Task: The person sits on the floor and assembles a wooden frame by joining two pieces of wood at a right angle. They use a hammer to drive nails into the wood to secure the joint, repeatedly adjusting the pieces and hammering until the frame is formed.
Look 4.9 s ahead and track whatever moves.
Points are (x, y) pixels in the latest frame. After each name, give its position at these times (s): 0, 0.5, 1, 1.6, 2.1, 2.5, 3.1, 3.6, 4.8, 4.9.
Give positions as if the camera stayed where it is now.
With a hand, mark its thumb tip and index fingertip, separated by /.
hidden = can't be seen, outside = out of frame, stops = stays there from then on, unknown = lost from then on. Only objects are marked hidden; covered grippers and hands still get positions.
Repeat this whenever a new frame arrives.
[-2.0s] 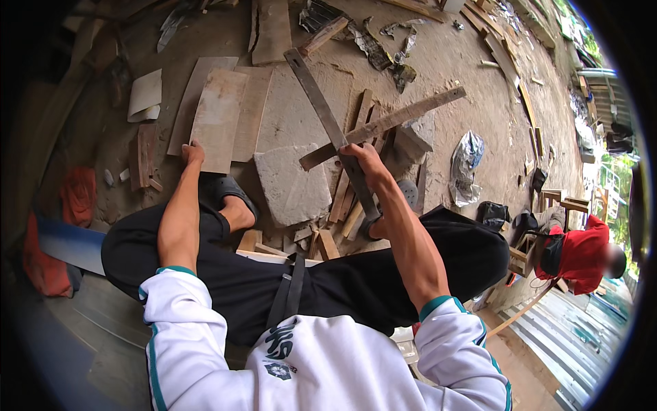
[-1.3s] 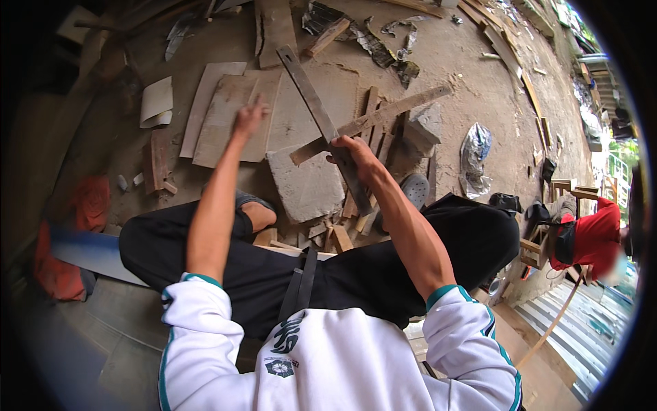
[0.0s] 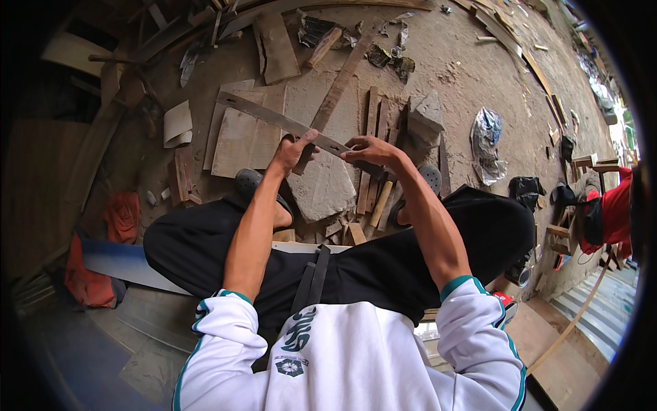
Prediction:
wooden slat with mortise holes: (298, 129) (289, 127) (293, 124) (305, 107) (303, 101) (294, 108) (290, 112) (290, 118) (382, 101) (397, 109)
plain wooden slat: (337, 90) (324, 86) (336, 77) (355, 64) (348, 62) (327, 68) (322, 69) (321, 78) (330, 124) (329, 127)
left hand: (316, 132)/(315, 140) (307, 127)/(308, 136) (314, 127)/(314, 138) (328, 113)/(325, 122) (323, 105)/(323, 116) (309, 107)/(310, 114) (305, 111)/(305, 121) (304, 117)/(303, 126) (316, 162)/(305, 165) (315, 169)/(304, 167)
right hand: (342, 157)/(348, 151) (342, 151)/(356, 162) (349, 150)/(360, 159) (361, 140)/(371, 152) (375, 126)/(382, 137) (369, 140)/(373, 138) (365, 145)/(368, 144) (373, 133)/(375, 141) (377, 150)/(389, 146) (385, 148)/(398, 147)

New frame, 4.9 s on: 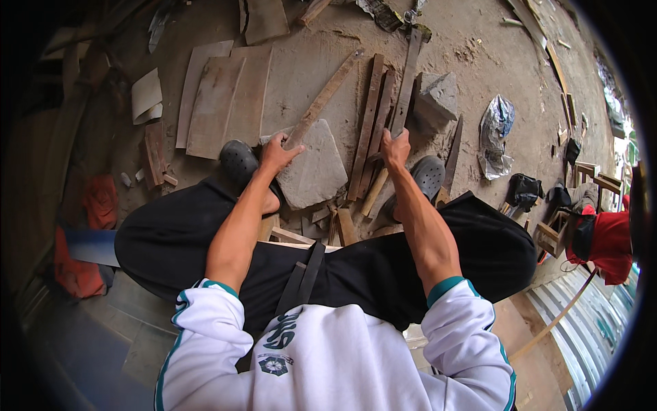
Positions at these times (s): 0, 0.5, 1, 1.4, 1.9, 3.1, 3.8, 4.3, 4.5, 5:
wooden slat with mortise holes: (407, 87) (405, 100) stops
plain wooden slat: (322, 99) (333, 101) (348, 114) (349, 112) (357, 108) (363, 108) stops
claw hammer with wooden handle: (378, 185) (378, 185) (377, 186) (387, 191) (362, 154) (339, 128) (338, 126) (339, 125) (343, 139) (343, 134)
left hand: (304, 148)/(290, 143) (313, 146)/(303, 131) (309, 154)/(304, 135) (313, 150)/(309, 132) (317, 147)/(314, 128) (325, 143)/(329, 120) stops
right hand: (386, 129)/(401, 128) (403, 160)/(413, 163) (377, 181)/(393, 178) (379, 191)/(389, 197) (359, 153)/(366, 158) (345, 131)/(353, 126) (348, 136)/(355, 131) (348, 132)/(355, 125) (350, 143)/(357, 135) (349, 142)/(355, 134)

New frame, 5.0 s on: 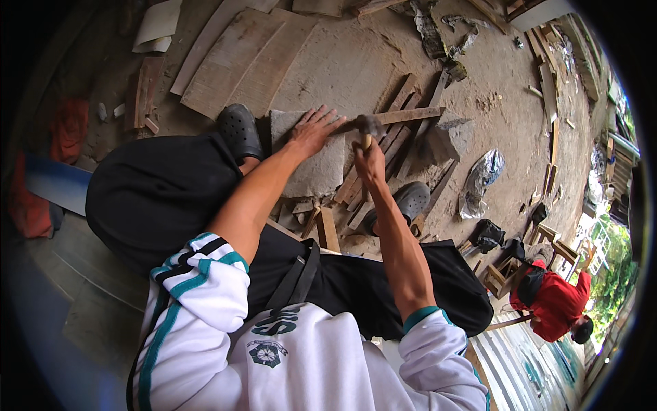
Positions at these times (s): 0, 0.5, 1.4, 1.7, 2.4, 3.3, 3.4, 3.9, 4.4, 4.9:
plain wooden slat: (383, 118) (380, 118) (381, 115) (378, 116) (400, 103) (447, 117) (451, 102) (452, 76) (421, 59) (397, 86)
claw hammer with wooden handle: (366, 142) (379, 139) (368, 138) (374, 142) (401, 186) (421, 202) (427, 199) (433, 184) (423, 155) (410, 161)
left hand: (329, 137)/(343, 118) (329, 136)/(344, 116) (328, 137)/(342, 114) (328, 137)/(335, 113) (344, 125)/(332, 116) (367, 135)/(365, 109) (373, 133)/(364, 108) (381, 148)/(353, 160) (371, 131)/(353, 151) (361, 132)/(346, 136)
right hand: (357, 146)/(365, 140) (369, 140)/(375, 134) (357, 143)/(364, 140) (361, 147)/(366, 148) (387, 196)/(396, 196) (406, 224)/(419, 213) (410, 220)/(422, 212) (416, 197)/(436, 190) (408, 154)/(433, 161) (393, 156)/(412, 163)

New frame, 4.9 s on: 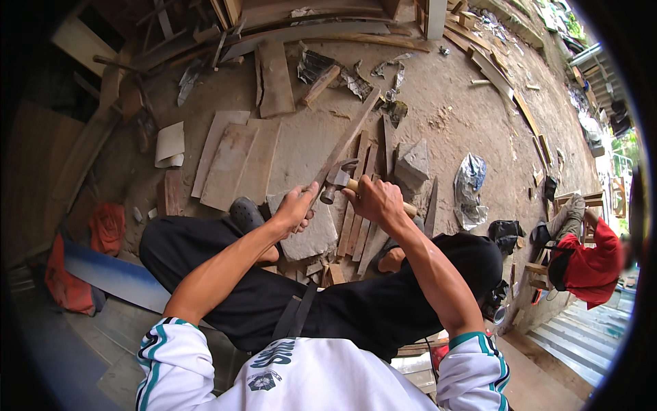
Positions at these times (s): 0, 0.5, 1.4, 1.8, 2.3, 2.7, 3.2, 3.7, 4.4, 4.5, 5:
wooden slat with mortise holes: (389, 159) (389, 159) (389, 159) (389, 159) (389, 159) (389, 159) (390, 174) (363, 183) (365, 182) (291, 174) (364, 156)
plain wooden slat: (344, 144) (337, 154) (335, 156) (341, 179) (341, 173) (344, 177) stops
claw hammer with wooden handle: (361, 189) (357, 194) (353, 192) (345, 208) (323, 201) (311, 198) (308, 190) (312, 193) (315, 201) (308, 203) (305, 202)
left hand: (313, 181)/(312, 192) (308, 187)/(309, 199) (306, 185)/(308, 204) (312, 214)/(309, 218) (303, 204)/(302, 194) (327, 194)/(320, 198) (321, 191)/(316, 197) (324, 195)/(317, 200) (325, 204)/(321, 206) (323, 203)/(319, 206) (317, 204)/(315, 204)
right hand: (345, 189)/(367, 191) (339, 197)/(361, 198) (340, 198)/(361, 200) (333, 206)/(342, 202) (315, 201)/(322, 204) (370, 183)/(383, 187) (378, 200)/(382, 212) (356, 221)/(361, 216) (346, 215)/(348, 215) (331, 238)/(332, 233) (336, 228)/(338, 225)

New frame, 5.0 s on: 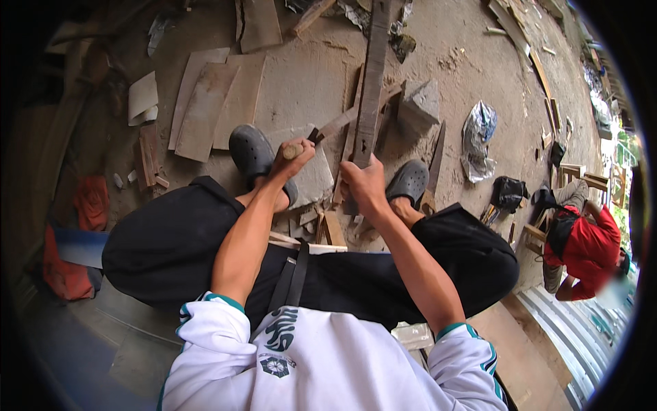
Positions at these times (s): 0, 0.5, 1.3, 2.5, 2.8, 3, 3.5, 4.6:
wooden slat with mortise holes: (371, 98) (392, 108) (374, 156) stops
claw hammer with wooden handle: (298, 148) (283, 149) (268, 140) (301, 147) (296, 152) (299, 158) (320, 167) (413, 168)
left hand: (312, 150)/(310, 150) (295, 146)/(292, 150) (253, 128)/(244, 137) (303, 125)/(292, 135) (297, 125)/(291, 137) (297, 124)/(299, 140) (336, 148)/(323, 162) (317, 140)/(310, 132)
right hand: (335, 181)/(337, 176) (368, 154)/(373, 154) (355, 170)/(366, 171) (417, 171)/(411, 173) (370, 157)/(367, 162) (312, 168)/(327, 149) (315, 187)/(324, 171) (413, 171)/(413, 163)

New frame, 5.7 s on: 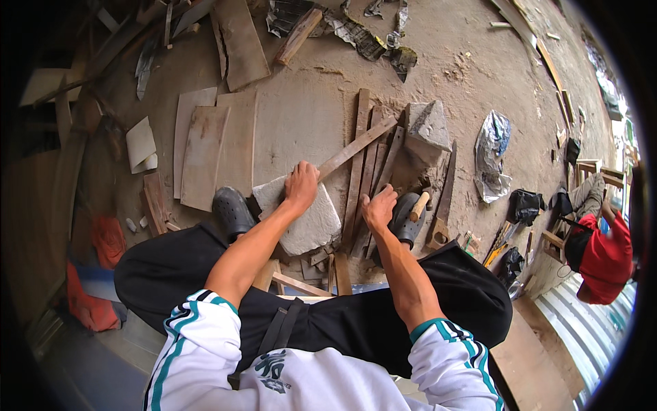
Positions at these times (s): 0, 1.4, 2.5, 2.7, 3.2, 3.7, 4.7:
wooden slat with mortise holes: (384, 185) (350, 186) (289, 173) (248, 166) (245, 174) (251, 173) (290, 133)
plain wooden slat: (343, 155) (318, 85) (335, 134) (363, 114) (353, 106) (414, 129) (379, 150)
left hand: (317, 172)/(311, 171) (300, 166)/(307, 168) (301, 152)/(308, 155) (253, 140)/(266, 142) (225, 139)/(248, 134) (260, 141)/(267, 143) (304, 130)/(301, 132)
right hand: (369, 195)/(386, 187) (348, 176)/(347, 159) (315, 179)/(309, 179) (343, 156)/(340, 149) (350, 147)/(344, 157) (375, 145)/(386, 133) (336, 153)/(341, 140)

